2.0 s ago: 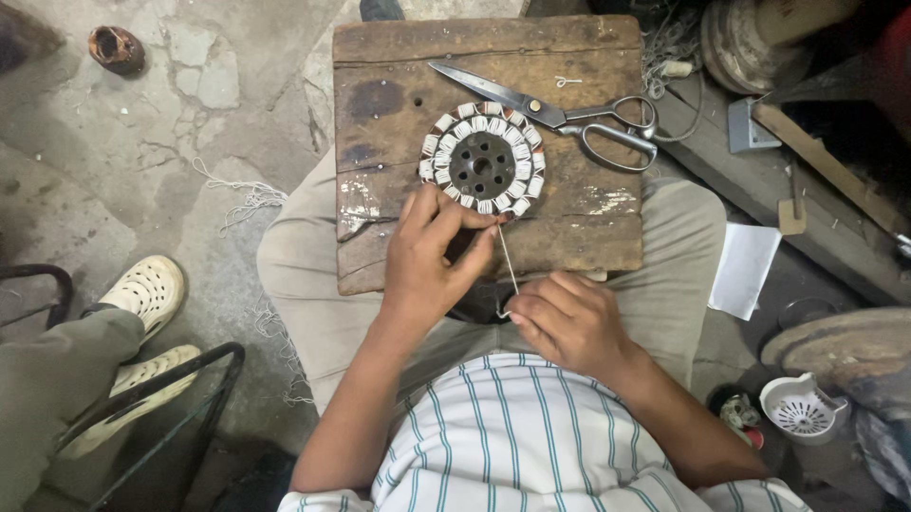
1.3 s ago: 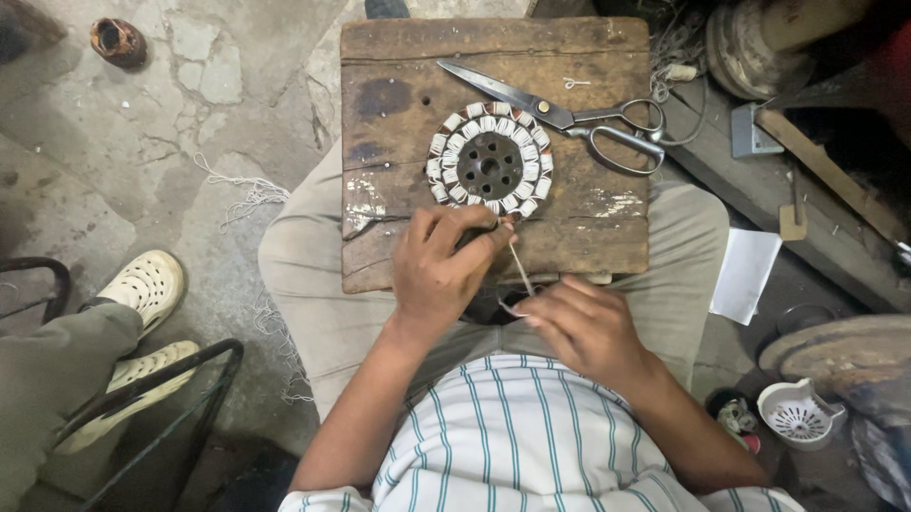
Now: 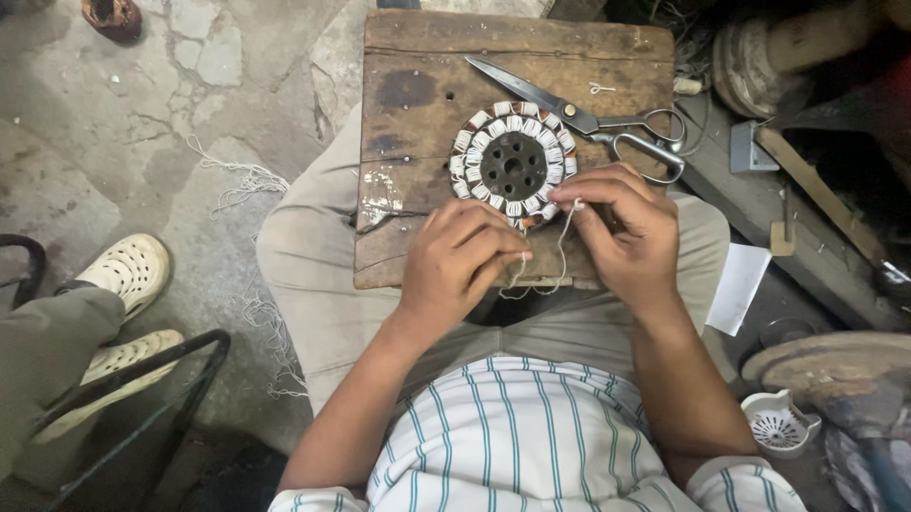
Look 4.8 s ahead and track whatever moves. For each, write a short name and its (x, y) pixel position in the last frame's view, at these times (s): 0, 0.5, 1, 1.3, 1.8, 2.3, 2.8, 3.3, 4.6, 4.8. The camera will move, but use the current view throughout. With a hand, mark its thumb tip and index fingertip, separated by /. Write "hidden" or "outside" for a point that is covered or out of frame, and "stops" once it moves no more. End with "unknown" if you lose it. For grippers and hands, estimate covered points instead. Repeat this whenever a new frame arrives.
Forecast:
white string with thin wire needle: (548, 284) (553, 262) (546, 255) (546, 255) (545, 256) (525, 243) (527, 247) (504, 264) (523, 266) (550, 280)
left hand: (519, 257)/(520, 248) (516, 254)/(516, 247) (520, 239)/(511, 231) (518, 237)/(510, 230) (521, 237)/(510, 230) (521, 237)/(513, 229) (522, 241)/(515, 233) (498, 241)/(501, 234) (501, 247)/(505, 238) (504, 254)/(505, 242)
right hand: (568, 204)/(561, 191) (553, 195)/(541, 191) (518, 187)/(516, 169) (521, 183)/(512, 156) (518, 214)/(508, 180) (540, 252)/(550, 235) (530, 263)/(541, 253) (510, 298)/(502, 281) (555, 315)/(553, 318) (621, 395)/(619, 403)

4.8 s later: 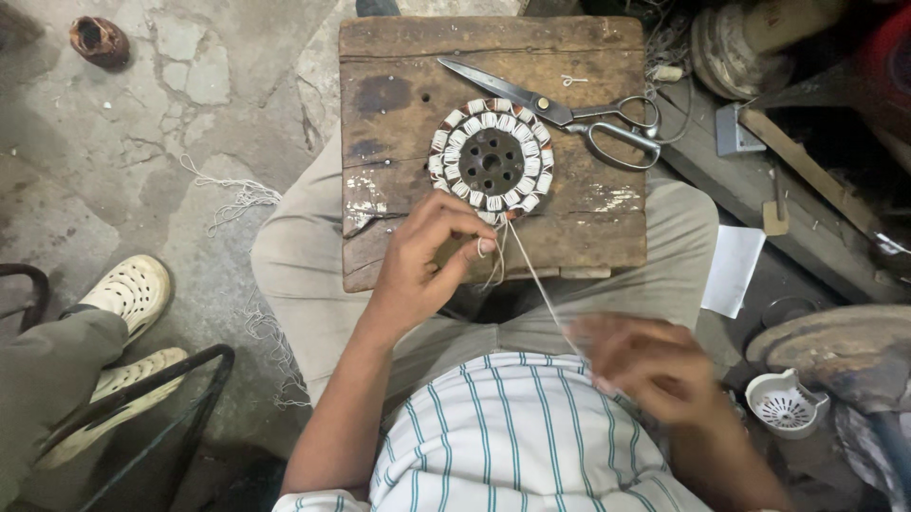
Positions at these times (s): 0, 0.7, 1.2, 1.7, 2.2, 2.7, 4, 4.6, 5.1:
white string with thin wire needle: (530, 270) (614, 332) (585, 339) (519, 277) (532, 250) (530, 269) (525, 278) (549, 266) (522, 303)
left hand: (482, 247)/(482, 236) (530, 297)/(509, 286) (587, 331)/(587, 309) (512, 281)/(518, 273) (509, 233)/(506, 214) (516, 233)/(514, 206) (515, 234)/(509, 220) (499, 243)/(505, 234) (511, 308)/(524, 307)
right hand: (606, 378)/(605, 386) outside (738, 485)/(754, 479) (533, 244)/(540, 240) (537, 253)/(552, 259) (544, 316)/(554, 319) (542, 325)/(547, 325) (621, 334)/(645, 323) (583, 357)/(610, 328)

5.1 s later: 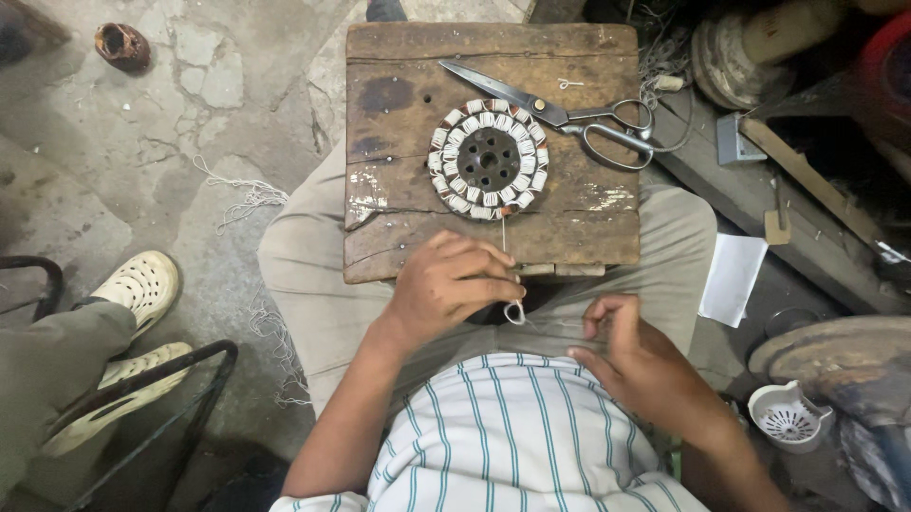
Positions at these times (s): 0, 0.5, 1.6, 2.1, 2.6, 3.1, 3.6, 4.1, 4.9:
white string with thin wire needle: (512, 292) (512, 281) (506, 241) (505, 235) (498, 232) (503, 234) (503, 243) (511, 246) (519, 262)
left hand: (502, 296)/(514, 295) (509, 289)/(519, 283) (490, 281)/(502, 277) (492, 280)/(499, 276) (494, 280)/(503, 274) (498, 281)/(506, 271) (497, 287)/(507, 275) (496, 289)/(505, 278) (506, 290)/(507, 281)
right hand: (573, 349)/(599, 321) (616, 287)/(580, 252) (520, 172)/(510, 170) (506, 172)/(491, 166) (488, 173)/(479, 159) (483, 194)/(472, 183) (500, 245)/(510, 213) (529, 245)/(527, 238) (535, 331)/(525, 309)

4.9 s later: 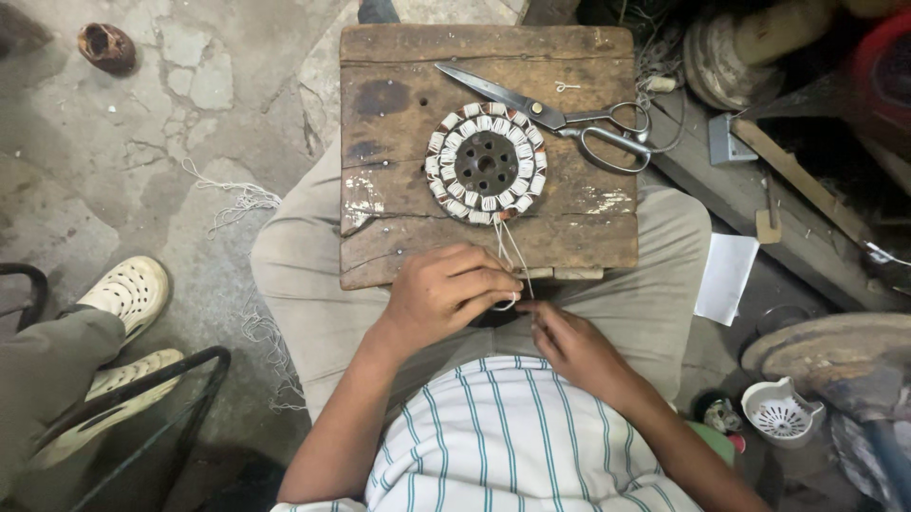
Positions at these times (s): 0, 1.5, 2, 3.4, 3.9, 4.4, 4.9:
white string with thin wire needle: (518, 267) (519, 284) (543, 289) (509, 265) (497, 263) (490, 255) (510, 228)
left hand: (508, 297)/(509, 288) (502, 250)/(505, 212) (523, 253)/(510, 212) (481, 258)/(477, 238) (477, 260)/(476, 242) (473, 246)/(470, 229) (497, 219)/(495, 204)
right hand: (535, 335)/(524, 313) (535, 340)/(550, 347) (575, 352)/(587, 359) (543, 264)/(561, 258) (512, 273)/(528, 273) (514, 261)/(508, 259) (522, 243)/(531, 261)

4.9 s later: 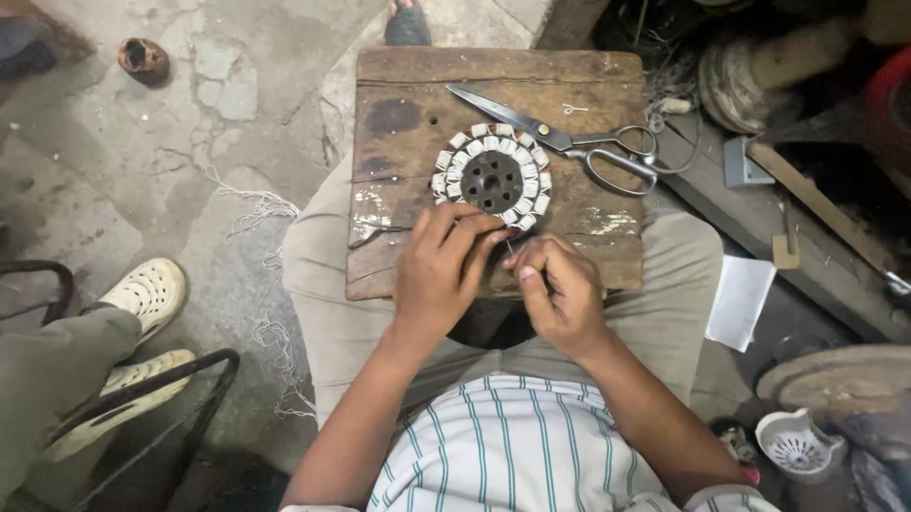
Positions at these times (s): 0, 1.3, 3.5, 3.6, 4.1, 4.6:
left hand: (497, 238)/(495, 223) (506, 260)/(506, 233) unknown
right hand: (521, 262)/(529, 280) (543, 275)/(539, 288) (532, 283)/(538, 294) (531, 284)/(536, 293) (540, 284)/(546, 296) (541, 285)/(540, 295)

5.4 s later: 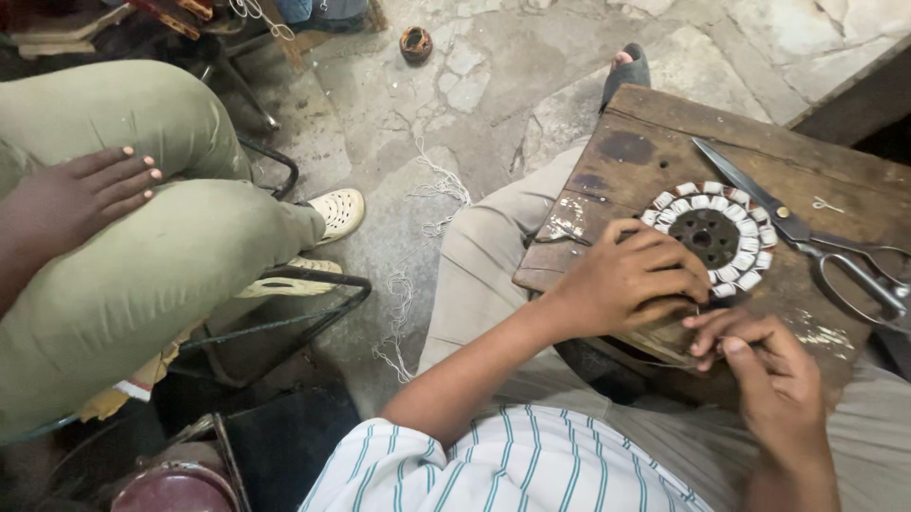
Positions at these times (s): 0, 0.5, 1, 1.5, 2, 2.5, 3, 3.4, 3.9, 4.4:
right hand: (727, 340)/(721, 348) (723, 338)/(719, 349) (722, 338)/(716, 346) (719, 339)/(715, 349) (723, 339)/(718, 344) (724, 339)/(718, 347) (723, 341)/(715, 349) (723, 341)/(717, 350) (709, 356)/(705, 358) (709, 353)/(706, 355)

